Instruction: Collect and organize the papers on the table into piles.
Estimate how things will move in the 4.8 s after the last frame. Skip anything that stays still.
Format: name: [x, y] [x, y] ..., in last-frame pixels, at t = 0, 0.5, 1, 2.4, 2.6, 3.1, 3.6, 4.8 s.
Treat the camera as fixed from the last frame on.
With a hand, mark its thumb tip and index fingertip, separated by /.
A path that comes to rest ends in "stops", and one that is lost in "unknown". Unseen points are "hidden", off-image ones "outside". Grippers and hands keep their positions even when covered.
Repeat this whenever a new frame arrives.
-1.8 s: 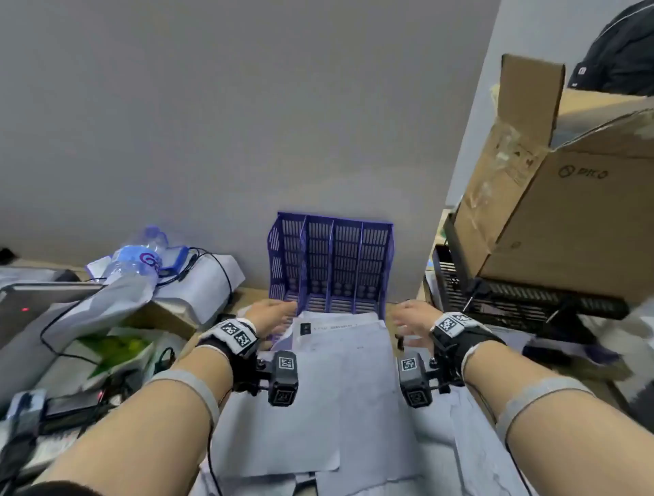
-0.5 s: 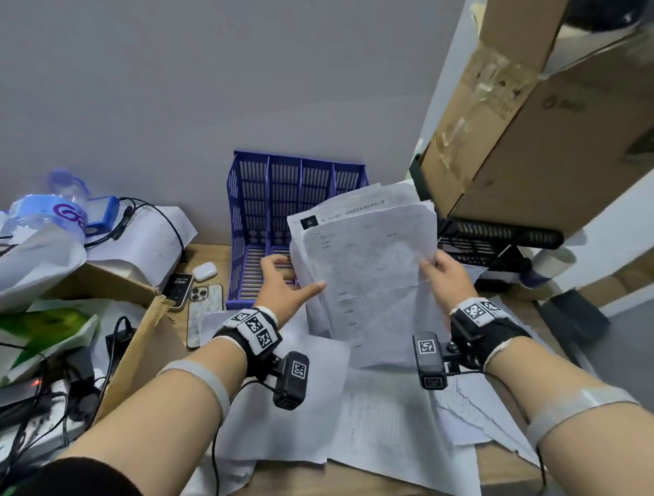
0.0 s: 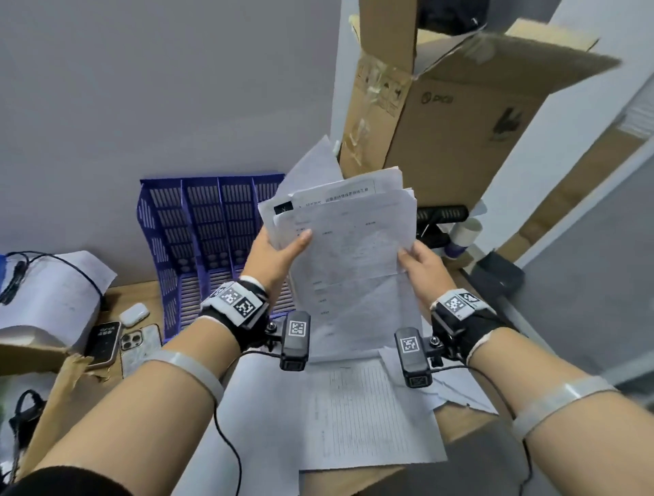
stack of printed forms: [349, 264] [420, 262] [481, 318] [450, 335] [481, 330] [490, 331] stops
worksheets with small pictures: hidden hidden [414, 320] [372, 339] [377, 335] [369, 325] [362, 349] [375, 324]
left hand: [313, 235]/[300, 221] [386, 202]/[382, 208] [397, 304]/[396, 305] [336, 338]/[324, 330] [328, 335]/[322, 332] [315, 350]/[314, 348] [313, 367]/[313, 348] [358, 297]/[357, 297]
right hand: [397, 249]/[385, 242] [431, 267]/[434, 246] [518, 311]/[508, 302] [483, 328]/[479, 326] [508, 331]/[511, 320] [409, 337]/[424, 331] [386, 348]/[385, 347] [411, 325]/[422, 288]

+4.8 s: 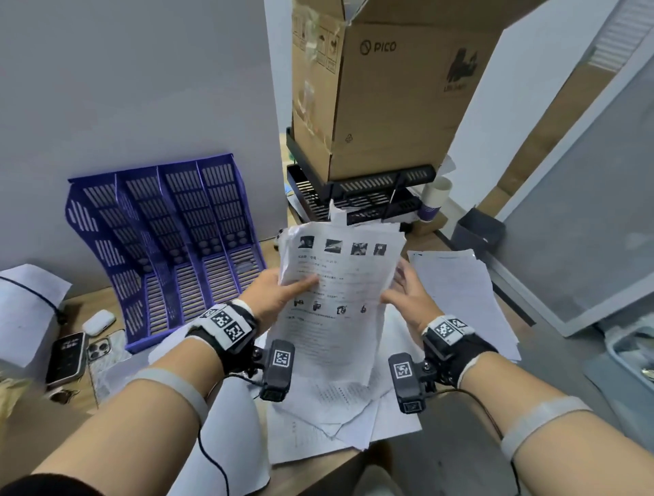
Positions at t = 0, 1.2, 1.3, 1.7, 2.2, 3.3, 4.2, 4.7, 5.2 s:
worksheets with small pictures: [335, 302] [369, 270] [369, 268] [371, 265] [457, 281] [471, 279] [471, 279] hidden hidden
worn text sheets: [337, 399] [337, 399] [337, 399] [337, 399] [337, 399] [365, 301] [385, 285] [445, 299] [457, 301]
left hand: [316, 276]/[317, 276] [339, 260]/[335, 259] [343, 259]/[339, 257] [350, 259]/[344, 264] [344, 307]/[330, 290] [312, 304]/[285, 301] [360, 241]/[358, 253] [418, 296]/[424, 282] [439, 308]/[435, 309]
right hand: [375, 298]/[387, 257] [397, 283]/[391, 269] [393, 284]/[390, 270] [389, 294]/[393, 289] [493, 298]/[493, 295] [420, 289]/[419, 290] [421, 307]/[415, 296] [486, 305]/[479, 297] [491, 312]/[495, 303]

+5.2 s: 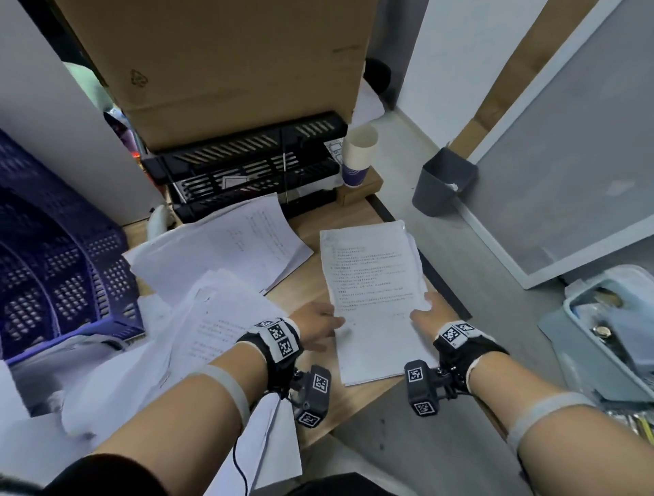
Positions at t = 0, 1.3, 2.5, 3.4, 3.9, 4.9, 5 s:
worn text sheets: [376, 300] [318, 316] [318, 316] hidden hidden hidden hidden
curled, mostly blank papers: [220, 245] [236, 210] [400, 288] [390, 300] stops
stack of text documents: [215, 332] [215, 332] [215, 332] [197, 374] [235, 327] [183, 359] [191, 360]
left hand: [343, 320]/[343, 315] [149, 209]/[158, 206] [236, 340]/[228, 320] [133, 325]/[141, 313] [163, 359]/[171, 342] [118, 392]/[99, 355] [139, 376]/[114, 338]
right hand: [414, 315]/[425, 298] [257, 262]/[292, 246] [364, 324]/[366, 308] [244, 350]/[245, 339] [282, 298]/[287, 288] [221, 383]/[222, 367] [236, 378]/[240, 360]

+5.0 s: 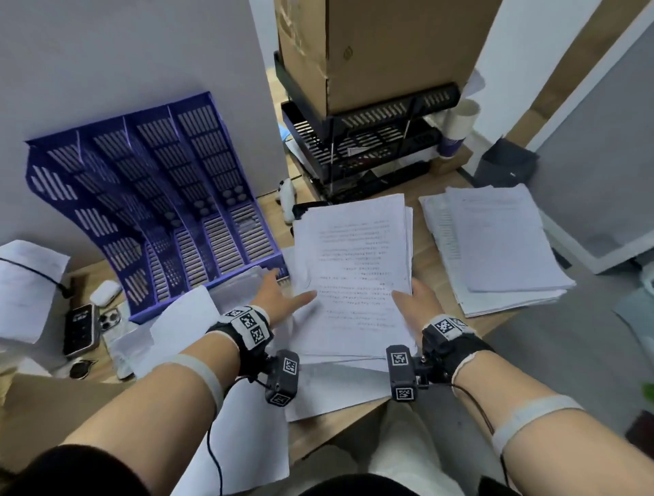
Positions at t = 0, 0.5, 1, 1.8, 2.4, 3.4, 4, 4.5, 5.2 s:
stack of text documents: [353, 278] [461, 252] [472, 255] [483, 156] [471, 181] [474, 236] [474, 236] [474, 236] hidden
sheets printed with tables: [337, 387] [337, 387] [337, 387] [337, 387] [337, 387] [337, 368] [355, 287] [347, 296] [452, 222]
left hand: [313, 292]/[278, 271] [442, 250]/[437, 230] [464, 245]/[435, 242] [466, 176]/[465, 156] [461, 177]/[455, 184] [282, 344]/[266, 316] [286, 323]/[272, 314] [323, 321]/[312, 320] [439, 228]/[437, 221]
right hand: [390, 293]/[385, 284] [527, 243]/[523, 237] [534, 248]/[530, 242] [521, 164]/[517, 157] [509, 185]/[508, 176] [374, 326]/[361, 293] [399, 282]/[397, 275] [379, 299]/[380, 292] [514, 211]/[502, 194]

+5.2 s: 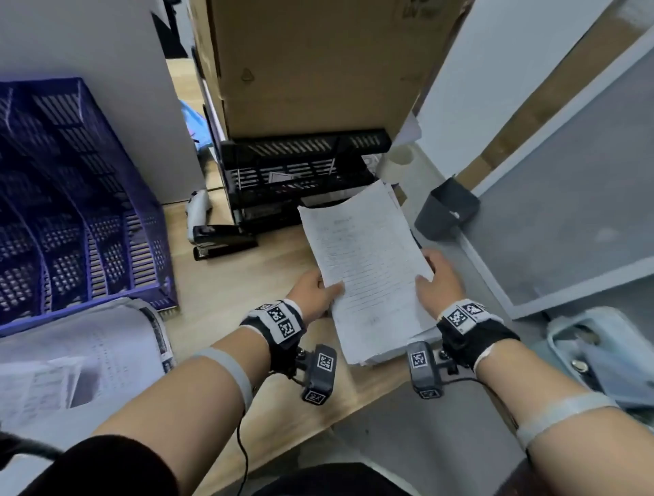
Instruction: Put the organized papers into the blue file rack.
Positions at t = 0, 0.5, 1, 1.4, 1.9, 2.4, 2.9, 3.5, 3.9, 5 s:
sheets printed with tables: [370, 271] [359, 285] stops
densely printed multi-column papers: [36, 394] [36, 394] outside outside [10, 424] [142, 389] hidden hidden hidden hidden
paper with black stripe: [66, 440] [66, 440] [66, 440] [66, 440] [66, 440] outside outside [32, 395] [30, 346] outside
left hand: [343, 285]/[345, 275] [173, 316]/[184, 306] outside outside outside outside outside [16, 325]/[32, 319] [4, 279]/[39, 268] outside
right hand: [422, 279]/[415, 257] [261, 328]/[247, 321] [63, 471]/[78, 429] [62, 448]/[53, 447] [196, 348]/[184, 349] [256, 355]/[280, 326] [2, 483]/[33, 392] [83, 315]/[56, 282] [87, 235]/[22, 163] [48, 293]/[74, 281]

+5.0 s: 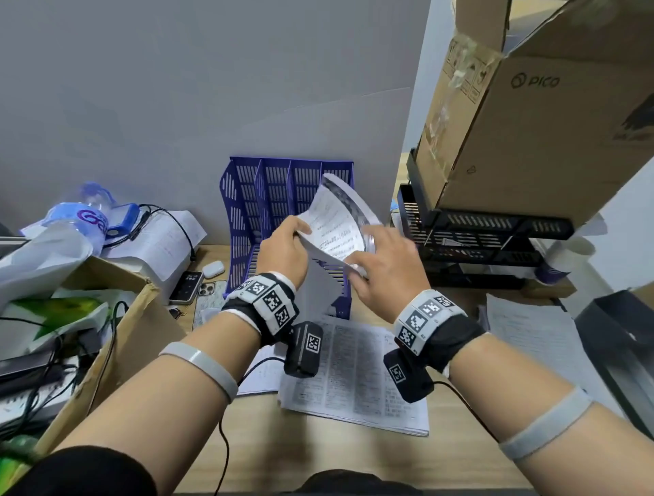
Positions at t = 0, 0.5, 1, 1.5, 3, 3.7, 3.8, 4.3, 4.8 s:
densely printed multi-column papers: [355, 373] [355, 373] [355, 373] [355, 373] [230, 292] hidden hidden hidden hidden
paper with black stripe: [329, 240] [343, 301] [355, 334] [355, 392] [275, 380] [333, 362] [346, 346] [372, 307] [381, 327]
stack of exam papers: [261, 373] [261, 373] [261, 373] [261, 373] [242, 290] hidden hidden hidden hidden
left hand: [288, 235]/[307, 231] [336, 262]/[344, 275] [329, 294]/[330, 279] [307, 366]/[281, 349] [243, 375]/[214, 357] [318, 318]/[321, 308] [334, 299]/[335, 291] [344, 298]/[338, 280] [357, 320]/[349, 304]
right hand: [347, 271]/[353, 269] [370, 271]/[366, 219] [370, 297]/[379, 298] [409, 377]/[421, 381] [333, 359]/[340, 344] [360, 339]/[372, 300] [373, 326]/[383, 325] [412, 295]/[415, 293] [402, 347]/[404, 339]

